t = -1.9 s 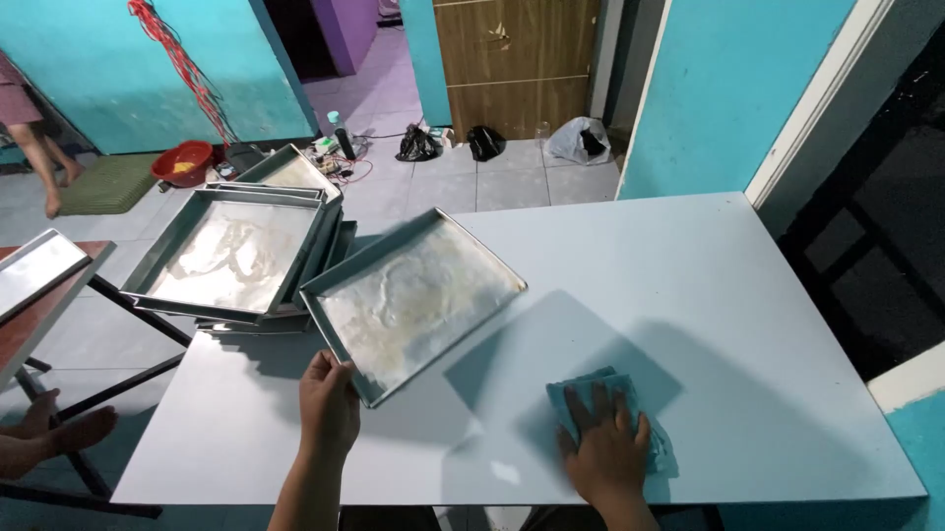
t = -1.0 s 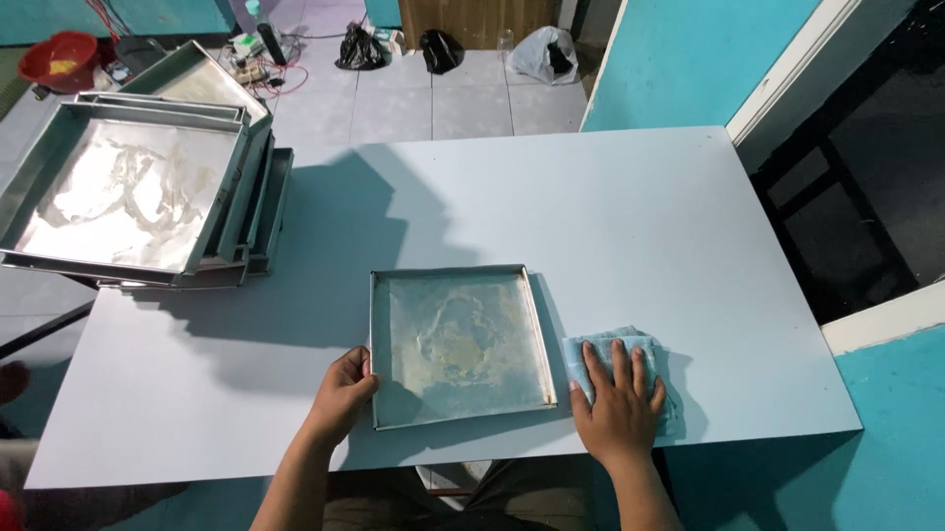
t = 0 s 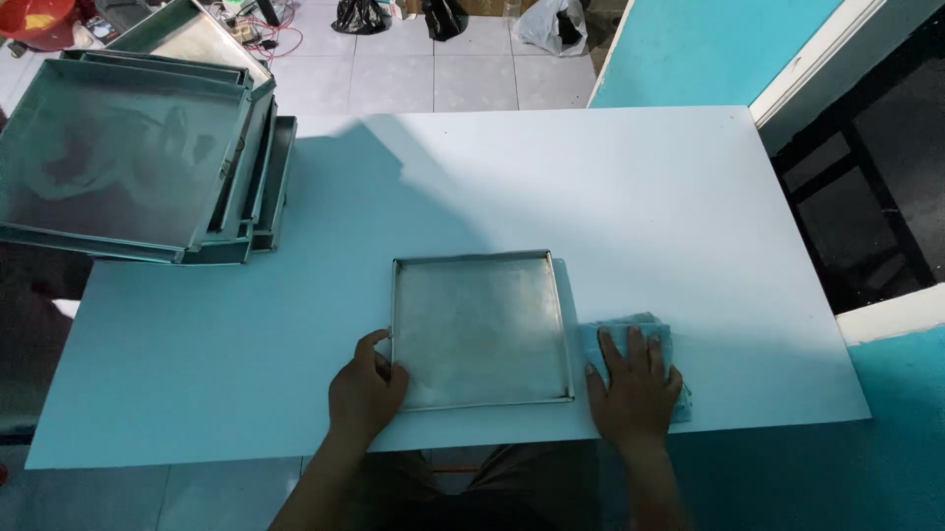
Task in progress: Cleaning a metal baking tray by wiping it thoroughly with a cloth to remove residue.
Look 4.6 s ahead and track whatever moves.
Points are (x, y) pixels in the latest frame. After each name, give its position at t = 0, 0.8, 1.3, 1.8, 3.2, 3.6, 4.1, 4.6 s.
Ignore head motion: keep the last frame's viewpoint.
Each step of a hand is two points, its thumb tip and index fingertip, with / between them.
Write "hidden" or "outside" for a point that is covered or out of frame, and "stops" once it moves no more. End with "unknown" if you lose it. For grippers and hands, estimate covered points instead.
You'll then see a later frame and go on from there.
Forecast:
light blue cloth: (632, 363) (633, 364) (631, 365) (626, 356) (527, 290) (443, 307) (453, 287) (451, 311)
right hand: (589, 370)/(606, 332) (589, 368)/(604, 332) (591, 370)/(602, 333) (602, 369)/(600, 337) (504, 295)/(503, 273) (420, 326)/(409, 299) (427, 292)/(424, 272) (427, 324)/(412, 299)

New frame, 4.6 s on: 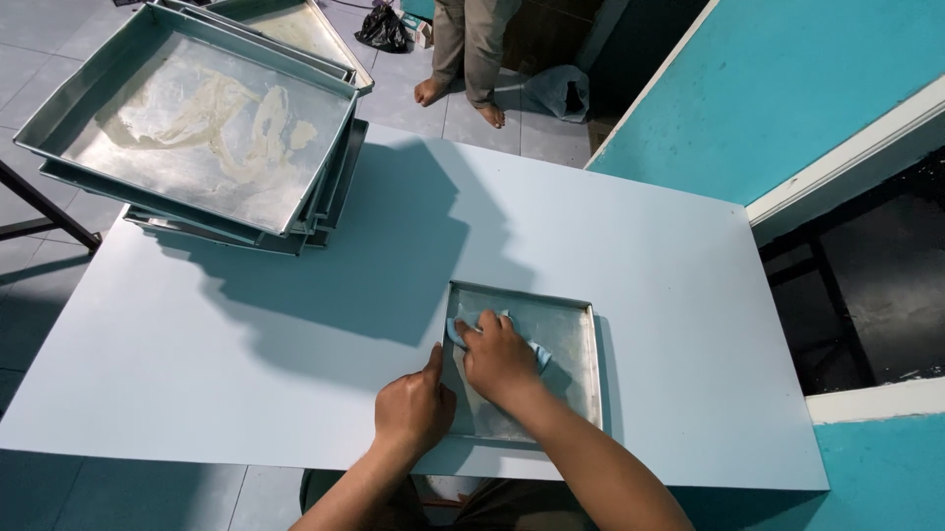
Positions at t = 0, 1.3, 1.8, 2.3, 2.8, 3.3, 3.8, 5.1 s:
light blue cloth: (498, 341) (560, 338) (586, 331) (563, 378) (569, 328) (558, 317) (535, 332) (494, 321)
right hand: (472, 350)/(459, 323) (535, 338)/(529, 313) (566, 329)/(558, 321) (536, 376)/(537, 358) (537, 332)/(547, 322) (542, 313)/(536, 291) (524, 340)/(504, 320) (466, 330)/(465, 330)

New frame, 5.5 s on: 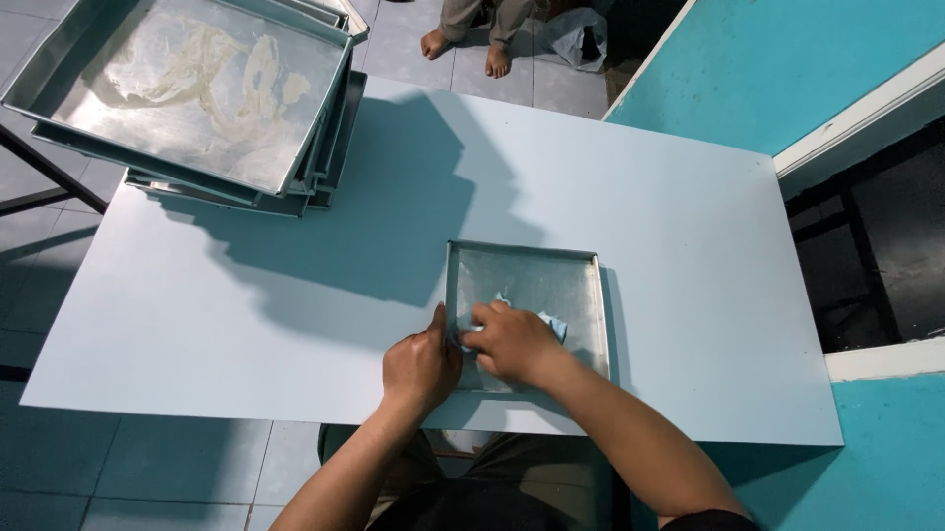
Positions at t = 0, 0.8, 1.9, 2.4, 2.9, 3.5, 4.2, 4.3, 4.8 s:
light blue cloth: (511, 326) (517, 324) (545, 303) (500, 311) (580, 299) (587, 301) (600, 329) (597, 343) (612, 338)
right hand: (481, 357)/(472, 348) (489, 352)/(477, 347) (522, 309)/(510, 299) (472, 326)/(468, 324) (557, 296)/(545, 290) (572, 299)/(572, 290) (583, 325)/(580, 321) (581, 339)/(570, 332) (591, 332)/(588, 334)

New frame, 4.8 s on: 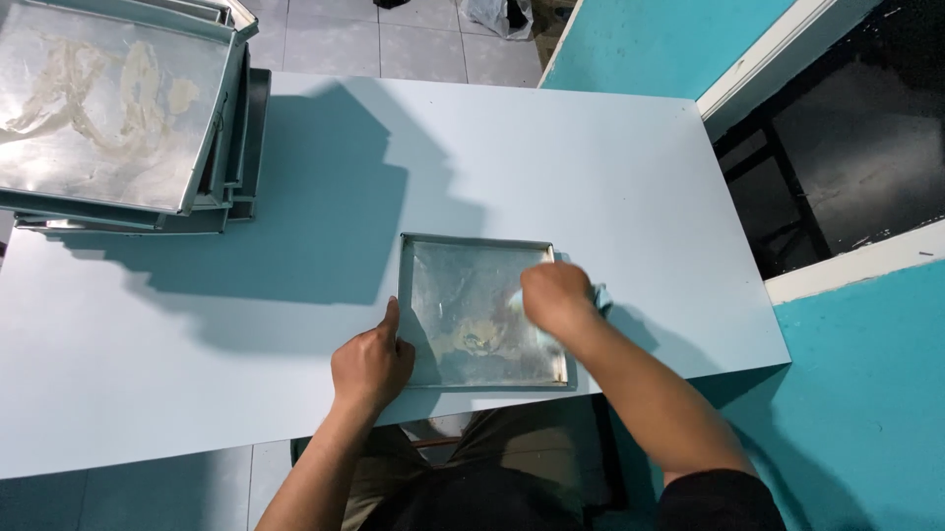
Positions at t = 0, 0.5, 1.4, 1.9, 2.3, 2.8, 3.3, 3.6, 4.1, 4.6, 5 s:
light blue cloth: (561, 299) (547, 351) (511, 332) (510, 307) (504, 322) (481, 315) (506, 304) (466, 293) (467, 309) (465, 315) (465, 322)
left hand: (394, 350)/(392, 304) (393, 349)/(391, 305) (395, 347)/(388, 304) (392, 348)/(387, 304) (395, 348)/(390, 301) (392, 344)/(387, 304) (392, 343)/(387, 302) (392, 343)/(387, 303) (399, 343)/(385, 303) (397, 342)/(388, 304) (393, 330)/(386, 295)
right hand: (540, 297)/(539, 299) (520, 357)/(510, 355) (486, 345)/(475, 334) (489, 309)/(480, 298) (485, 336)/(472, 328) (450, 334)/(438, 329) (498, 323)/(482, 320) (444, 295)/(431, 294) (434, 345)/(422, 338) (437, 359)/(425, 355) (441, 360)/(426, 367)

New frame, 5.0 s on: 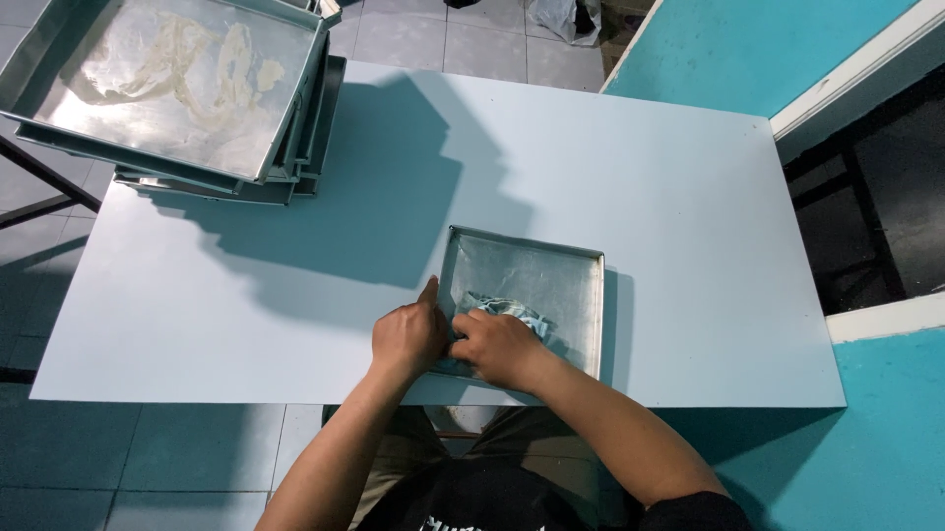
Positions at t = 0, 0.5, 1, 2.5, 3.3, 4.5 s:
light blue cloth: (503, 319) (536, 327) (558, 301) (508, 302) (464, 253) (581, 330)
right hand: (476, 352)/(461, 357) (509, 358)/(503, 372) (533, 313)/(520, 308) (507, 332)/(482, 309) (441, 267)/(440, 240) (561, 360)/(555, 365)

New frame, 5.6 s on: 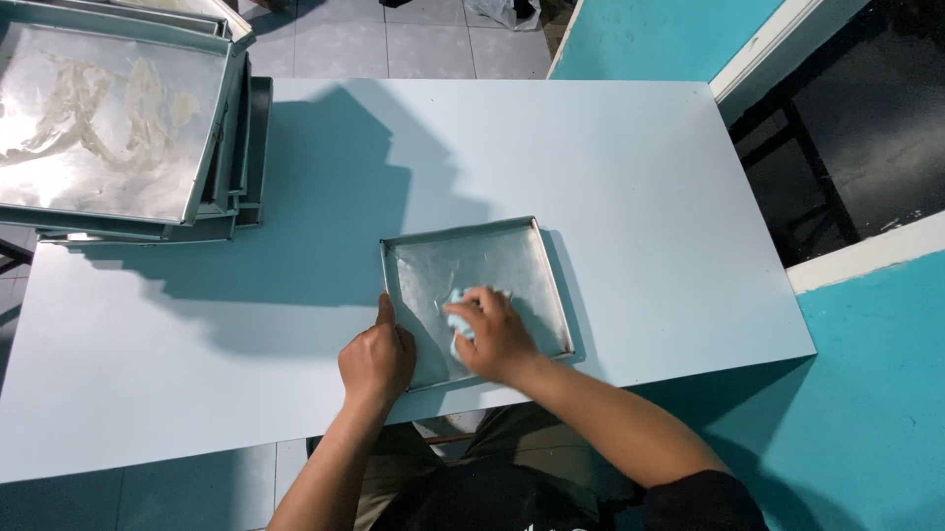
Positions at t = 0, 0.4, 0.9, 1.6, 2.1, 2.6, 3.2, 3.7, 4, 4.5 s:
light blue cloth: (472, 311) (508, 254) (415, 264) (459, 317) (498, 292) (468, 308) (517, 294) (516, 295) (516, 295) (465, 308)
right hand: (464, 334)/(448, 310) (505, 270)/(499, 245) (398, 285)/(392, 257) (456, 347)/(437, 325) (493, 314)/(485, 285) (458, 336)/(448, 304) (514, 318)/(507, 288) (514, 320)/(507, 288) (513, 321)/(505, 289) (456, 335)/(443, 307)

